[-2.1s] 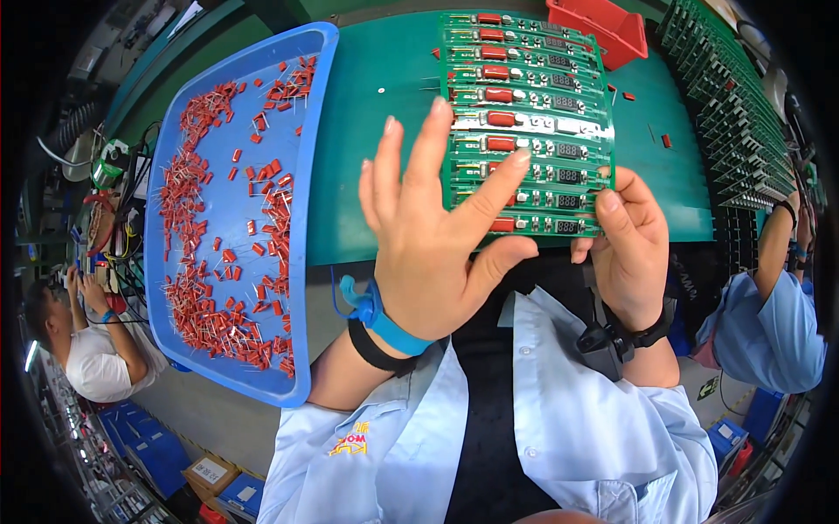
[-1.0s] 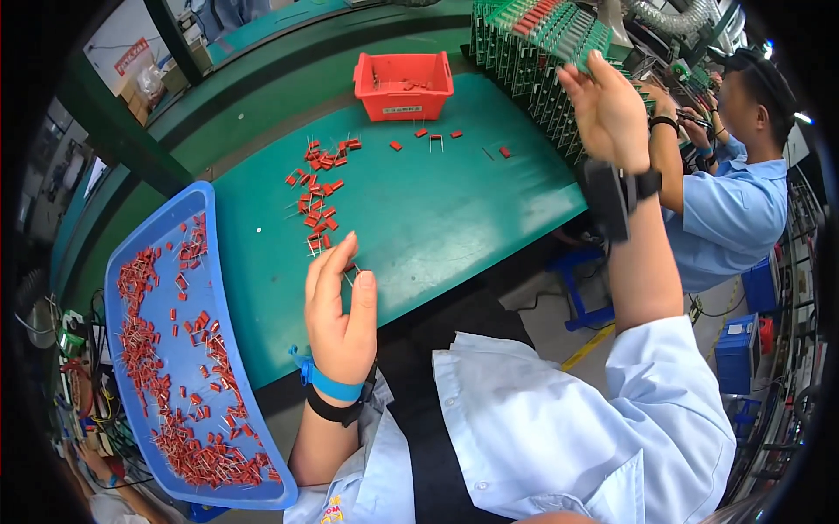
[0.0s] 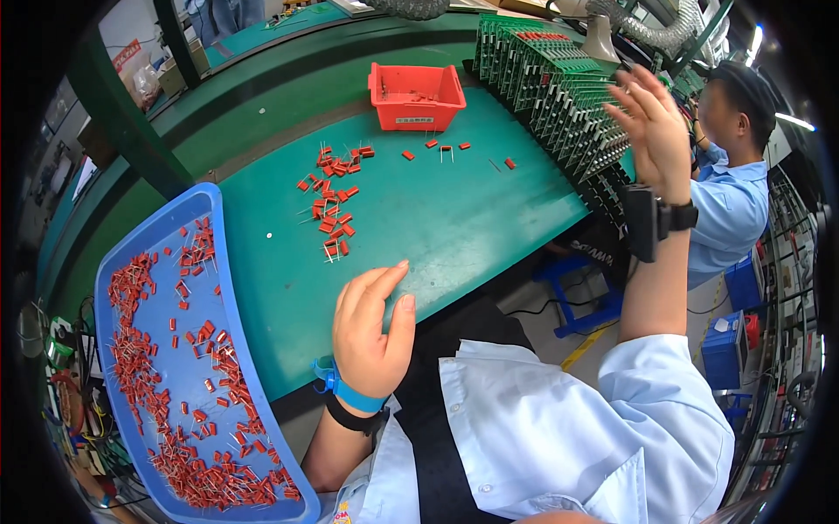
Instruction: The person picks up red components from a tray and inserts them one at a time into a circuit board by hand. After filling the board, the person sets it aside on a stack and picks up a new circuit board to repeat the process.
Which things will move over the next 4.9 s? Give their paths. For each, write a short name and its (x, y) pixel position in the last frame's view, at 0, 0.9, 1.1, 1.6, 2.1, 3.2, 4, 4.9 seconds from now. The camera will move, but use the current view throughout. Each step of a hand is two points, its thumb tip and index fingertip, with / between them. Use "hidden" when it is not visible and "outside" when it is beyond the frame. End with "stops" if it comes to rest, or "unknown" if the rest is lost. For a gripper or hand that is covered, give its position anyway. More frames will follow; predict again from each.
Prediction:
green circuit board panel: hidden (595, 157) (449, 224) (400, 276) (394, 282) stops
left hand: (406, 298)/(401, 266) (394, 293)/(393, 265) (357, 277)/(369, 241) (335, 270)/(346, 238) (352, 273)/(351, 243) (347, 276)/(340, 246) (348, 279)/(339, 246) (346, 290)/(333, 249)
right hand: (623, 79)/(615, 71) (661, 114)/(652, 98) (494, 152)/(480, 150) (416, 166)/(401, 160) (360, 168)/(343, 153) (388, 157)/(383, 154) (377, 164)/(365, 157) (367, 203)/(334, 171)

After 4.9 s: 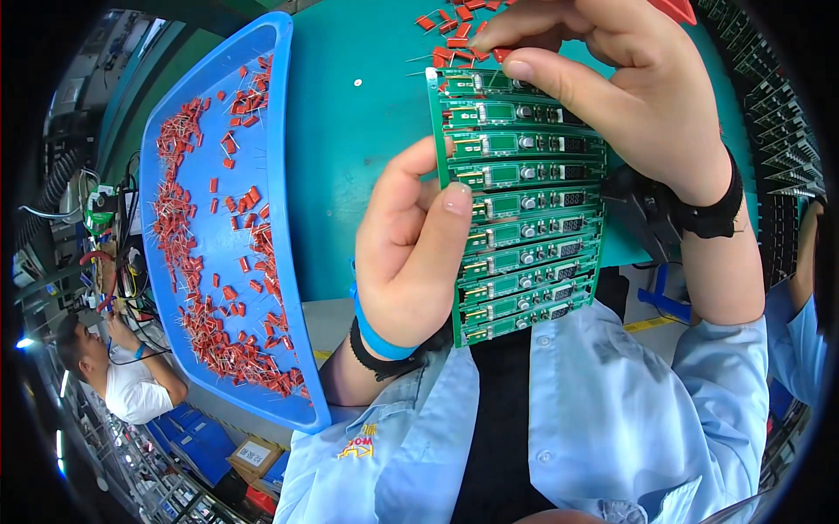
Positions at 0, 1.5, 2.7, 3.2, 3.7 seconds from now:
red capacitor: (502, 55) hidden (506, 88) stops
right hand: (529, 77)/(483, 8) (538, 91)/(483, 20) (518, 85)/(518, 85) (517, 58)/(510, 38) (541, 12)/(544, 16)

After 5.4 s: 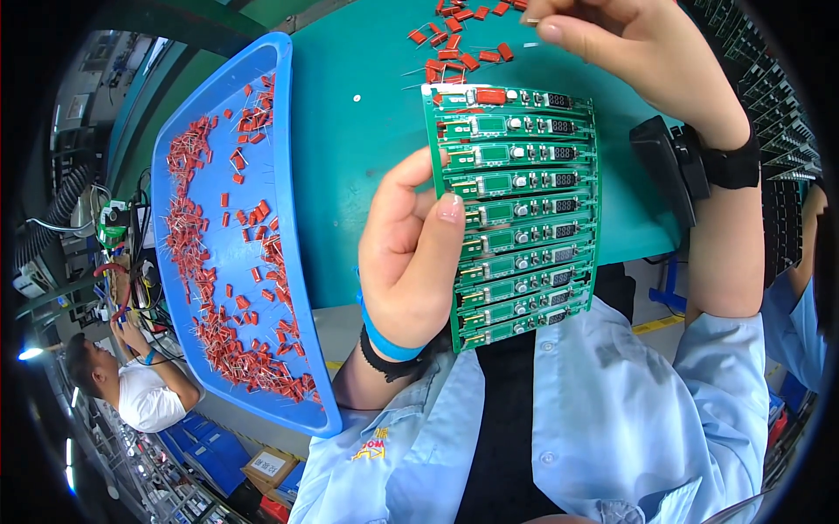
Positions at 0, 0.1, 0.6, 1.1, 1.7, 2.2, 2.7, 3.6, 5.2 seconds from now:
red capacitor: (490, 96) (501, 92) (482, 87) (477, 87) hidden hidden (481, 85) stops
red capacitor: hidden hidden (514, 83) (506, 93) (497, 104) (482, 111) stops
red capacitor: hidden hidden hidden hidden hidden hidden hidden (515, 57) (527, 38)
left hand: (450, 204)/(449, 138) (459, 203)/(459, 135) (450, 194)/(441, 128) (447, 192)/(435, 128) (449, 198)/(435, 130) (451, 200)/(432, 130) (446, 198)/(433, 130) (456, 197)/(447, 130) (444, 190)/(435, 125)
right hand: (550, 32)/(541, 29) (551, 52)/(533, 38) (509, 96)/(494, 68) (505, 127)/(494, 94) (511, 131)/(500, 97) (518, 129)/(501, 102) (539, 137)/(523, 120) (518, 76)/(516, 45) (525, 21)/(511, 21)

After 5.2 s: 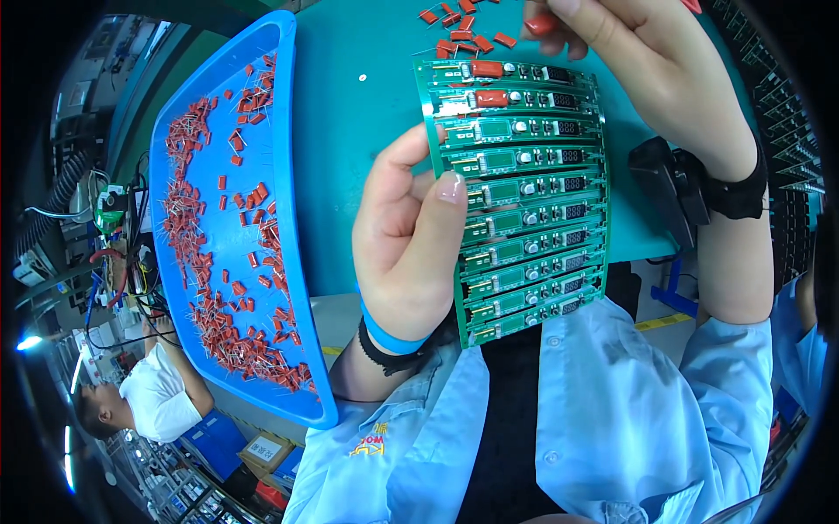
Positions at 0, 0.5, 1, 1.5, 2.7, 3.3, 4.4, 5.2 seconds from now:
red capacitor: (540, 24) (537, 32) (533, 41) (530, 51) hidden hidden (505, 130) (496, 132)
right hand: (539, 5)/(523, 5) (554, 33)/(506, 16) (543, 40)/(514, 8) (539, 62)/(498, 16) (546, 140)/(523, 118) (539, 150)/(525, 129) (514, 155)/(505, 116) (509, 54)/(495, 30)

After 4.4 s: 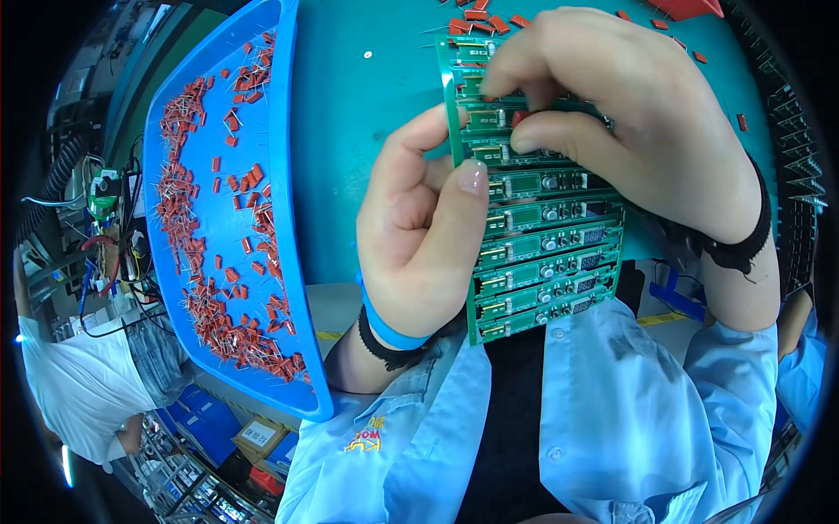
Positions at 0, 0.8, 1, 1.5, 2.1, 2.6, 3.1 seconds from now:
green circuit board panel: (539, 198) (534, 201) (534, 203) (525, 180) (525, 189) (522, 186) (522, 178)
red capacitor: hidden (498, 60) (501, 60) (481, 41) (483, 46) (472, 41) (471, 38)
red capacitor: hidden (502, 89) (505, 89) (486, 71) (490, 78) (483, 72) (478, 67)
red capacitor: (520, 118) (510, 119) (511, 122) (496, 101) (499, 109) (494, 105) (485, 99)
red capacitor: hidden (521, 29) hidden hidden hidden (544, 81) (519, 103)
left hand: (458, 170)/(468, 100) (461, 168)/(447, 98) (462, 172)/(453, 100) (445, 153)/(421, 87) (443, 169)/(415, 94) (447, 159)/(418, 91) (448, 153)/(416, 88)
right hand: (529, 146)/(522, 103) (523, 39)/(508, 14) (543, 25)/(535, 6) (573, 27)/outside (567, 74)/(542, 45) (564, 120)/(521, 69) (543, 124)/(513, 88)

